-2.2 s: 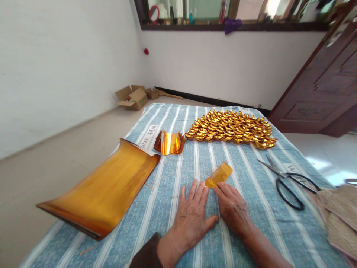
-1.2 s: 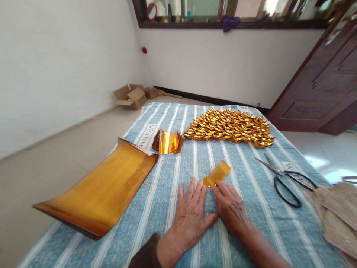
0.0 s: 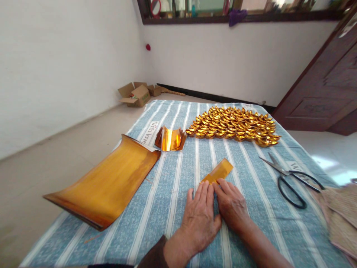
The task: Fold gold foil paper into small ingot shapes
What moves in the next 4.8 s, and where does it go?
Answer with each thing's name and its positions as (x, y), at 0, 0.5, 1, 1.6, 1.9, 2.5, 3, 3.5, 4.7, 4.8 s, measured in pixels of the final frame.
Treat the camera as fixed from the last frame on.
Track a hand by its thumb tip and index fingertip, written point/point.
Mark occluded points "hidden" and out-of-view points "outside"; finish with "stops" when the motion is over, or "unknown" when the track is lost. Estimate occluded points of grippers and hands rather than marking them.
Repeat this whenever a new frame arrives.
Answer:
small folded gold foil piece: (217, 173) (217, 173) (218, 174) (218, 173) (218, 174) (217, 174) (216, 174) (218, 172) (208, 177) (207, 179)
left hand: (220, 212)/(214, 187) (220, 213)/(213, 187) (220, 214)/(212, 186) (221, 213)/(212, 186) (222, 213)/(213, 187) (217, 216)/(206, 186) (208, 209)/(202, 187) (218, 207)/(213, 187) (203, 172)/(208, 169) (203, 171)/(209, 168)
right hand: (217, 190)/(213, 188) (218, 190)/(213, 188) (218, 192)/(212, 185) (221, 191)/(215, 188) (223, 192)/(215, 188) (222, 191)/(215, 188) (222, 190)/(215, 188) (224, 187)/(216, 184) (219, 191)/(222, 194) (219, 177)/(217, 178)

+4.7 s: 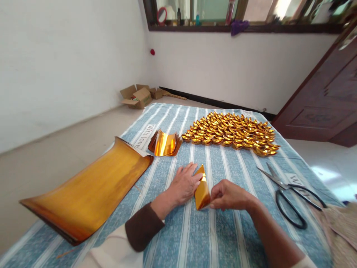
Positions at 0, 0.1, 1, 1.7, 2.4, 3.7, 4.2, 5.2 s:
small folded gold foil piece: (201, 188) (201, 189) (195, 189) (196, 182) stops
left hand: (197, 182)/(203, 178) (197, 181)/(204, 178) (189, 210)/(193, 199) (187, 191)/(187, 196) (184, 188)/(183, 194) stops
right hand: (212, 205)/(215, 208) (213, 189)/(211, 190) (198, 202)/(197, 189) (196, 195)/(198, 188) (197, 187)/(199, 191) stops

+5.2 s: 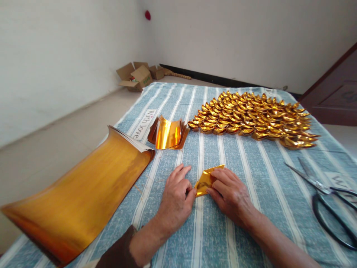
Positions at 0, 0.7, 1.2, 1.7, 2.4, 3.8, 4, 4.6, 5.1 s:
left hand: (191, 187)/(191, 195) (191, 188)/(191, 195) (193, 188)/(197, 188) (191, 188)/(201, 188) (189, 195)/(200, 189) (190, 195)/(199, 193) (190, 195)/(199, 193) (188, 196)/(198, 192) (188, 190)/(197, 189)
right hand: (209, 188)/(211, 191) (209, 188)/(211, 190) (209, 188)/(211, 190) (208, 190)/(199, 183) stops

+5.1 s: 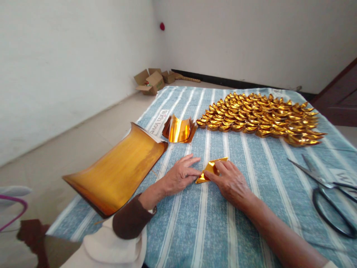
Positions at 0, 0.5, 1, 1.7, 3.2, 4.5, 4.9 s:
left hand: (194, 176)/(202, 175) (213, 209)/(207, 185) (217, 212)/(210, 185) (217, 199)/(209, 181) (217, 202)/(209, 179) (194, 194)/(194, 193) (202, 176)/(198, 176)
right hand: (211, 177)/(204, 173) (211, 177)/(204, 172) (211, 177)/(204, 173) (213, 174)/(208, 165) (211, 176)/(208, 161) (214, 175)/(210, 167) (214, 175)/(210, 168)

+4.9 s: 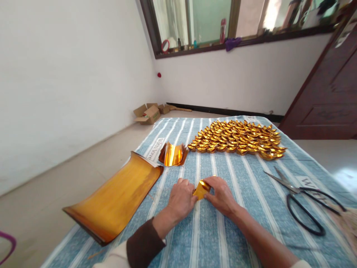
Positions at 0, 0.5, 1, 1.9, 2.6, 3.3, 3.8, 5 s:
small folded gold foil piece: (201, 190) (202, 189) (204, 192) (207, 195) (208, 190) stops
left hand: (197, 195)/(193, 196) (196, 194)/(195, 193) (194, 198)/(196, 196) (201, 199)/(201, 201) (204, 191)/(200, 198) (202, 191)/(201, 198) (203, 190)/(201, 199) (201, 192)/(199, 197)
right hand: (208, 193)/(203, 187) (210, 179)/(204, 179) (212, 184)/(209, 185) (217, 197)/(217, 203) (214, 188)/(213, 192) (213, 187)/(213, 191) (213, 187)/(214, 192) (213, 188)/(216, 195)

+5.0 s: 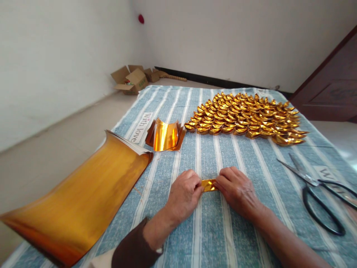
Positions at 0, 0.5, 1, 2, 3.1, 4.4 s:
left hand: (201, 186)/(199, 193) (198, 186)/(201, 191) (208, 201)/(215, 192) (212, 203)/(213, 193) (212, 211)/(212, 192) (215, 218)/(213, 191)

